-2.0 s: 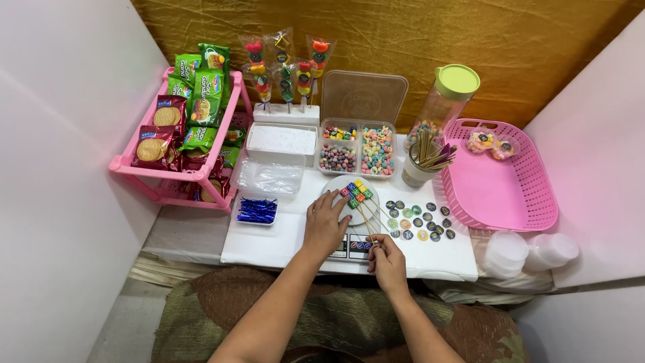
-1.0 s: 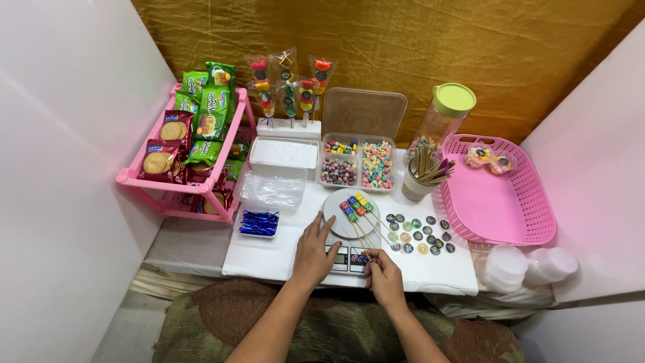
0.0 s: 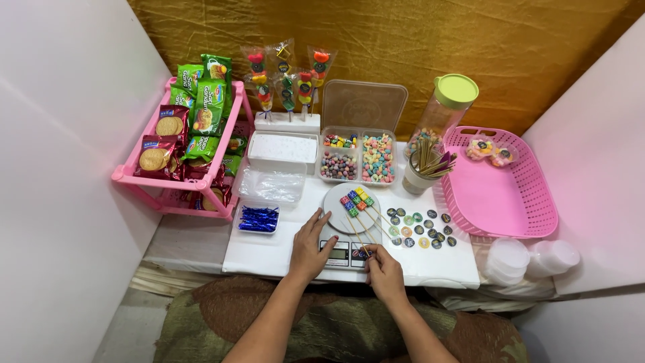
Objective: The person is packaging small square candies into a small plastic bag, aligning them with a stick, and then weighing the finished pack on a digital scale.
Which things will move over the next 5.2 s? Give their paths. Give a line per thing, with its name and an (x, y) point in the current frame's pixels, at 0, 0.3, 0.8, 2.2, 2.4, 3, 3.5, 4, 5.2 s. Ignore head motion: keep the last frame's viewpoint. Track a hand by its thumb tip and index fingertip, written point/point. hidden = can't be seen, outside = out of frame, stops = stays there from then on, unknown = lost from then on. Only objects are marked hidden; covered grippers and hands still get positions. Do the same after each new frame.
yellow cube candy: hidden hidden hidden (340, 156) (340, 180) (336, 215) (337, 217) (340, 219) (351, 228)
left hand: (335, 239)/(329, 214) (335, 237)/(329, 214) (342, 192)/(340, 174) (337, 160)/(341, 154) (338, 187)/(340, 176) (335, 224)/(335, 208) (338, 225)/(337, 209) (338, 221)/(339, 212) (348, 230)/(343, 213)

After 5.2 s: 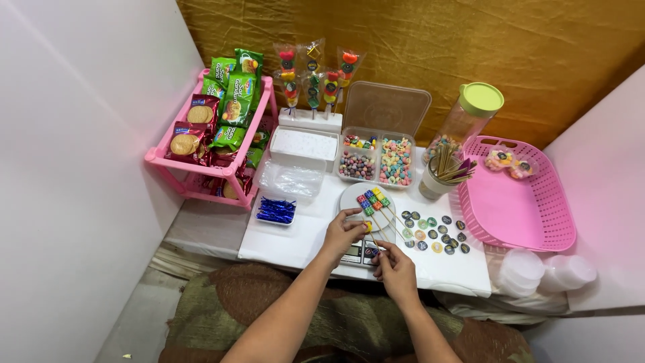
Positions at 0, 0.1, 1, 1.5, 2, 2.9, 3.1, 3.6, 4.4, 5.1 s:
left hand: (365, 229)/(361, 212) (368, 228)/(362, 212) (370, 234)/(365, 219) (371, 236)/(368, 216) (369, 226)/(368, 218) (373, 232)/(370, 217) (373, 233)/(369, 218) (369, 227)/(369, 218) (348, 139)/(347, 140) (350, 140)/(351, 139)

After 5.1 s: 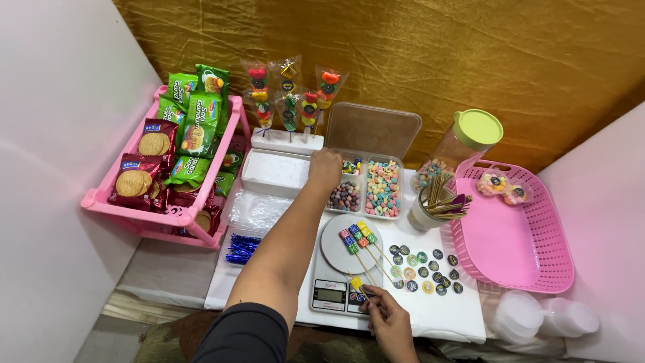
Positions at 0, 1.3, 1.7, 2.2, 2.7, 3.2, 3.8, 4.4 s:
red cube candy: hidden (345, 267) (349, 272) (351, 273) (354, 274) stops
left hand: (333, 165)/(334, 163) (343, 271)/(343, 265) (349, 276)/(346, 271) (351, 277)/(349, 271) (353, 279)/(352, 274) (354, 281)/(352, 275) (355, 281)/(352, 272) (342, 271)/(345, 271)

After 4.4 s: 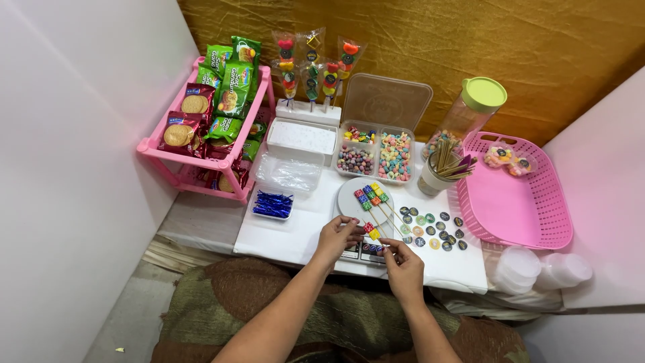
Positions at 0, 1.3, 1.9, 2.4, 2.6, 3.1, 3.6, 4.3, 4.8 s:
red cube candy: hidden hidden hidden hidden (367, 145) (359, 205) (357, 212) stops
left hand: (355, 222)/(358, 223) (353, 129)/(356, 125) (352, 128)/(354, 124) (363, 129)/(360, 127) (365, 151)/(367, 144) (356, 210)/(358, 205) (354, 217)/(356, 209) stops

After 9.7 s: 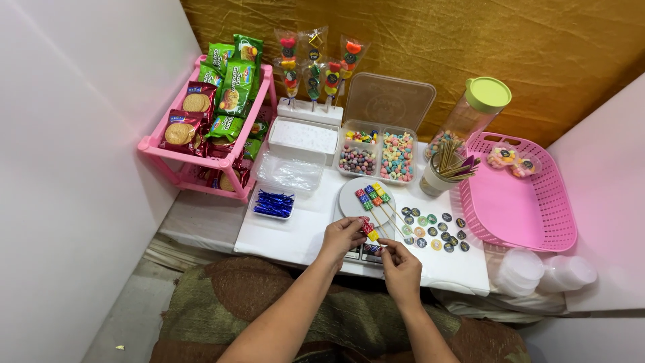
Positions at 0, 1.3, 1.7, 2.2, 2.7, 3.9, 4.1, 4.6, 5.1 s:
wooden skewer: (378, 242) (372, 227) (371, 219) stops
yellow cube candy: (373, 235) (366, 216) (364, 207) stops
red cube candy: (368, 229) (362, 210) (359, 201) stops
red cube candy: (365, 222) (358, 204) (355, 196) stops
wooden skewer: hidden hidden hidden hidden hidden (457, 209) (408, 221) (391, 225) (389, 226)
left hand: (361, 222)/(366, 221) (349, 221)/(351, 213) (352, 229)/(354, 212) (359, 239)/(356, 218) (353, 239)/(352, 216) (320, 231)/(327, 218) (335, 217)/(339, 197) (362, 157)/(366, 146) (373, 142)/(365, 135)
right hand: (382, 252)/(379, 240) (387, 256)/(376, 240) (385, 245)/(380, 232) (385, 249)/(381, 237) (468, 168)/(470, 164) (464, 213)/(472, 217) (418, 239)/(417, 223) (394, 241)/(388, 247) (392, 239)/(386, 244)

